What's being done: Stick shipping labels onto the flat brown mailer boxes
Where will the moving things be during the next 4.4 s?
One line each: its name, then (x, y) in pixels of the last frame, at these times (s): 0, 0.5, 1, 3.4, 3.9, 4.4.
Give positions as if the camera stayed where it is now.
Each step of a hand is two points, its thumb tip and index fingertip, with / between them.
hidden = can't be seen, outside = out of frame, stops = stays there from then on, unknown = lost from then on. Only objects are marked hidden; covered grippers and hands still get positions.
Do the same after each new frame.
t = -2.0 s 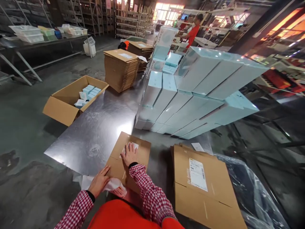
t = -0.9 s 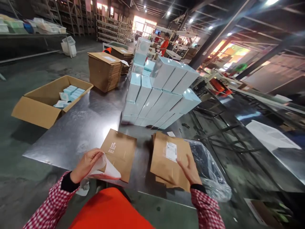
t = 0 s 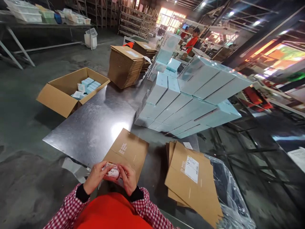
strip of white shipping labels: (111, 172) (123, 166) (121, 163) (124, 163) (123, 163) (125, 161)
left hand: (112, 165)/(110, 170) (120, 172)/(120, 167) (121, 161)/(120, 161) unknown
right hand: (119, 166)/(115, 167) (133, 148)/(131, 151) (131, 145)/(133, 145) (135, 139)/(136, 138) (133, 140)/(135, 137) (139, 142)/(139, 140)

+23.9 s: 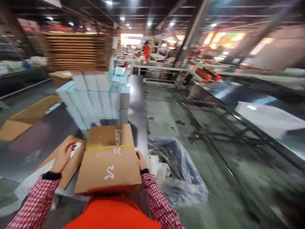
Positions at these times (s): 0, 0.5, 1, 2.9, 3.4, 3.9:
bundle of flat brown Sbeauty boxes: (118, 160) (119, 158) (108, 159) (110, 145) stops
yellow plastic strap: (120, 147) (121, 145) (110, 147) (115, 147) (115, 147) hidden
left hand: (74, 146)/(79, 142) (93, 162)/(96, 155) (98, 158)/(98, 157) unknown

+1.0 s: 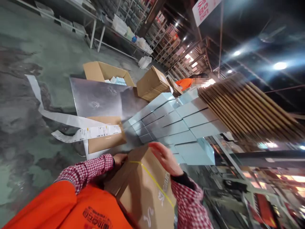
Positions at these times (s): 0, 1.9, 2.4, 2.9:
bundle of flat brown Sbeauty boxes: (145, 190) (159, 182) stops
yellow plastic strap: (153, 179) (156, 185) (156, 185) hidden

